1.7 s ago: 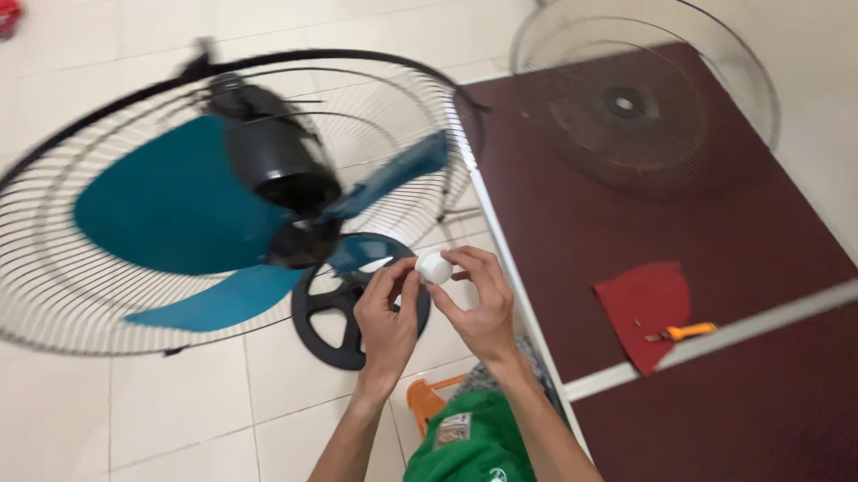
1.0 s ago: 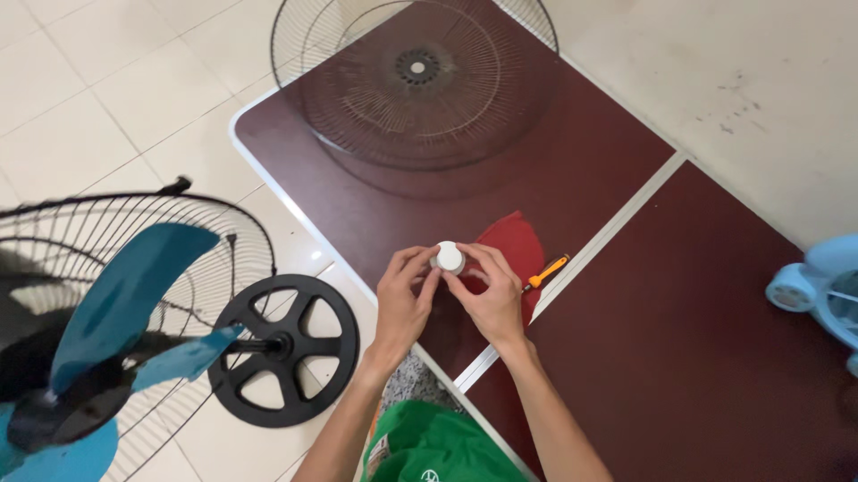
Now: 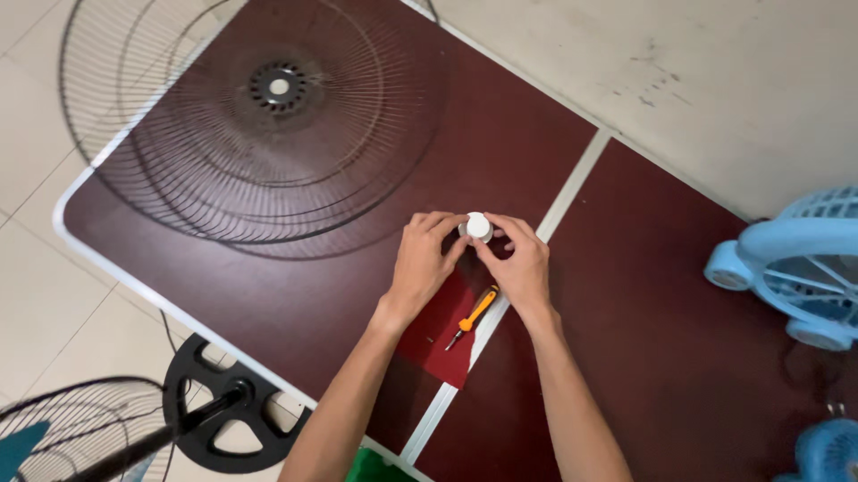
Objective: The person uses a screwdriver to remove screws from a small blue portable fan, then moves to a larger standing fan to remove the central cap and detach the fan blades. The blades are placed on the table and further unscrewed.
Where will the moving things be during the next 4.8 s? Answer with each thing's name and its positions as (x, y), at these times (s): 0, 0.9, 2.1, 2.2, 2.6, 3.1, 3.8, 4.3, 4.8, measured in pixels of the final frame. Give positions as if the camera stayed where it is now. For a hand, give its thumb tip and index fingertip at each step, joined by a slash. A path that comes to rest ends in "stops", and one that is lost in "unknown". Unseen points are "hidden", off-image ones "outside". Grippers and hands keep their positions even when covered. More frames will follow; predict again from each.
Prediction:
white plastic fan cap: (477, 228) (480, 214) (437, 286) stops
blue four-blade fan propeller: (13, 455) (13, 455) (13, 455) (13, 455) (69, 481) (78, 473) (75, 475) (72, 481) outside
left hand: (467, 238)/(466, 219) (454, 241)/(453, 219) outside outside outside outside outside outside outside
right hand: (476, 240)/(487, 213) (486, 235)/(493, 206) outside outside outside outside outside outside outside

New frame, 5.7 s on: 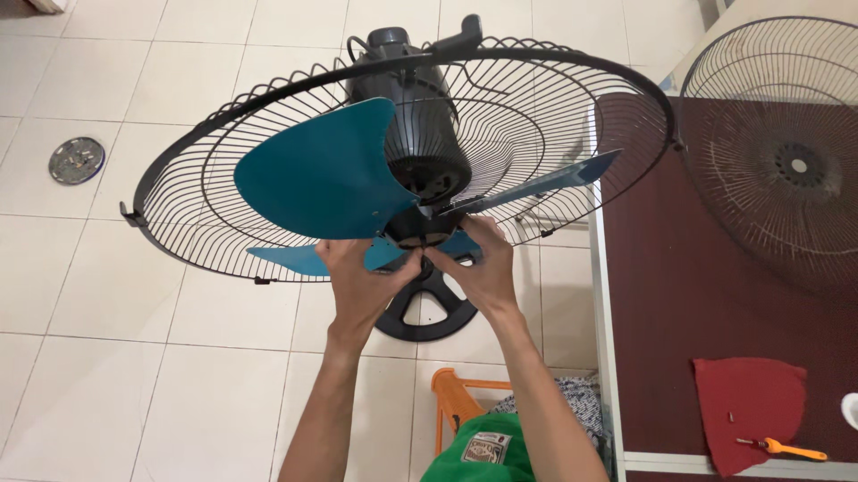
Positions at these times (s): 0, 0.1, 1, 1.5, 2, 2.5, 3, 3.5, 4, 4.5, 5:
left hand: (422, 256)/(393, 224) (423, 256)/(396, 230) (418, 245)/(396, 226) (398, 259)/(353, 252) (425, 257)/(365, 219) (429, 257)/(382, 215) (429, 255)/(383, 220) (427, 254)/(388, 219) (403, 262)/(387, 236) (399, 267)/(385, 243) (390, 263)/(383, 242)
right hand: (430, 253)/(447, 221) (431, 253)/(445, 223) (430, 245)/(443, 223) (443, 252)/(469, 239) (437, 247)/(431, 202) (441, 253)/(433, 208) (440, 247)/(435, 208) (431, 254)/(433, 207) (421, 251)/(420, 217) (429, 267)/(463, 256) (445, 245)/(441, 242)

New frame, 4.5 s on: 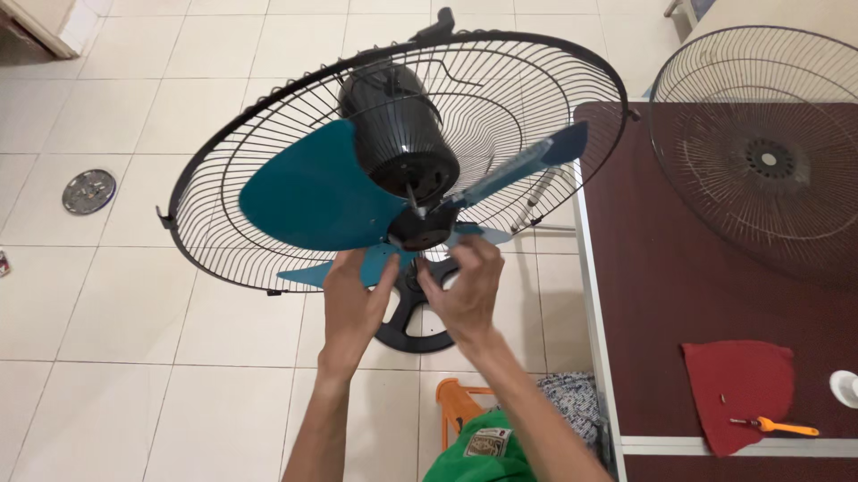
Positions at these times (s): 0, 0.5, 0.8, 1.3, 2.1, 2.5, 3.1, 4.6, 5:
blue four-blade fan propeller: (421, 228) (416, 224) (416, 225) (419, 224) (424, 227) (427, 229) (426, 232) (487, 269) (514, 283)
left hand: (393, 260)/(380, 239) (385, 258)/(379, 240) (390, 268)/(387, 252) (359, 243)/(353, 236) (367, 212)/(364, 217) (369, 216)/(369, 217) (379, 198)/(370, 213) (422, 236)/(411, 210) (471, 287)/(467, 275)
right hand: (422, 260)/(452, 245) (436, 239)/(433, 238) (431, 236)/(428, 238) (411, 238)/(430, 220) (386, 237)/(423, 223) (387, 233)/(422, 226) (396, 234)/(422, 228) (457, 270)/(480, 261) (481, 284)/(502, 275)

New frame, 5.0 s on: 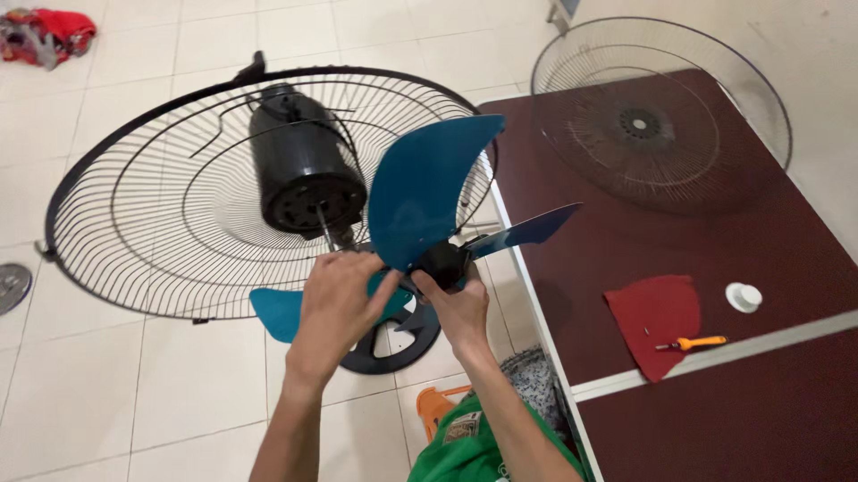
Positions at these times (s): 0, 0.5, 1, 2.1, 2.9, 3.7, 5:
blue four-blade fan propeller: (441, 265) (524, 272) (696, 354) outside outside outside outside
left hand: (398, 271)/(393, 263) (487, 277)/(481, 260) (657, 332)/(656, 316) (804, 466)/outside (790, 450)/outside (785, 434)/(836, 418) (748, 300)/(745, 291)
right hand: (416, 274)/(435, 265) (523, 288)/(526, 279) (682, 379)/(681, 392) outside outside outside (752, 359)/(760, 352)

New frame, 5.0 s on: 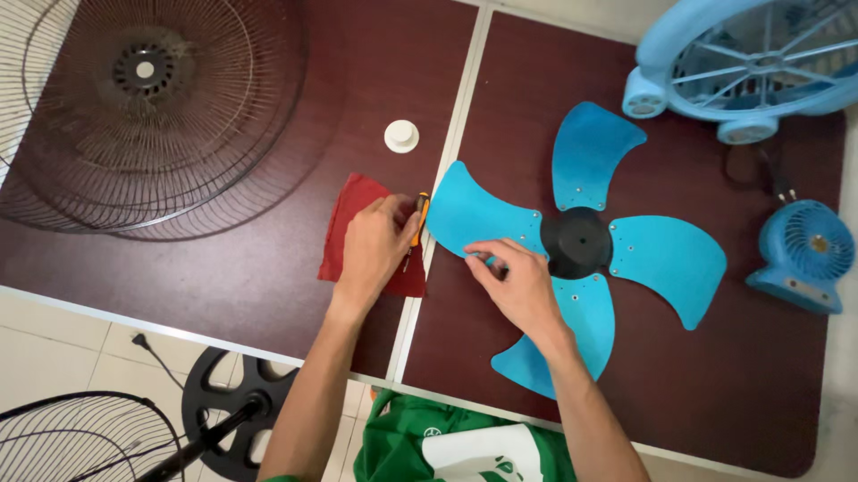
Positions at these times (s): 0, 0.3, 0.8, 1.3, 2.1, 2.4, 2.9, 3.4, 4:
blue four-blade fan propeller: (578, 242) (578, 242) (578, 242) (578, 242) (594, 243) (595, 246) (593, 243) (598, 239) (586, 244)
orange and black screwdriver: (417, 228) (413, 224) (457, 243) (605, 280) (619, 279) (622, 278) (677, 281) (645, 268) (617, 275)
left hand: (418, 214)/(410, 205) (418, 219)/(407, 208) (465, 235)/(456, 219) (570, 288)/(569, 266) (556, 312)/(548, 284) (556, 349)/(541, 279) (535, 327)/(541, 268) (571, 349)/(549, 277) (578, 299)/(589, 281)
right hand: (470, 263)/(468, 248) (453, 263)/(452, 250) (471, 279)/(470, 253) (596, 302)/(595, 285) (613, 296)/(609, 282) (615, 295)/(611, 280) (662, 288)/(667, 277) (626, 280)/(634, 271) (605, 289)/(612, 272)

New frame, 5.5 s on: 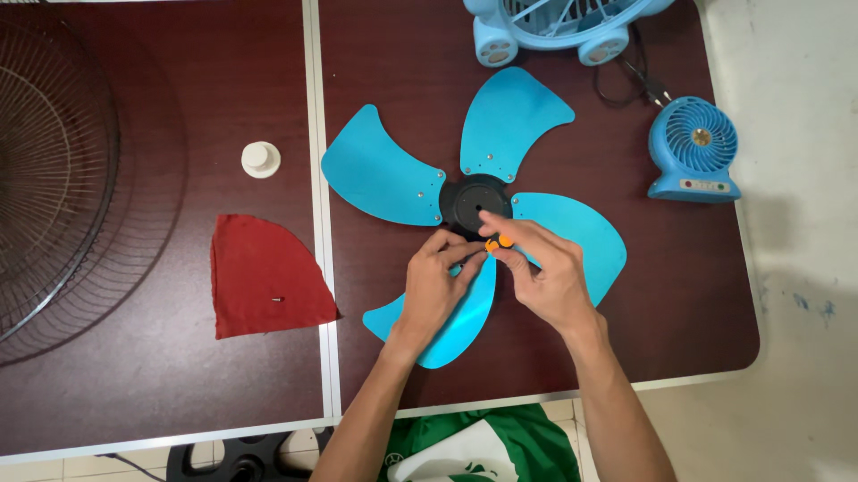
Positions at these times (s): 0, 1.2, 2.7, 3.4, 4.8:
left hand: (483, 258)/(483, 243) (485, 256)/(484, 240) (481, 255)/(485, 239) (490, 252)/(494, 225) (491, 252)/(491, 224)

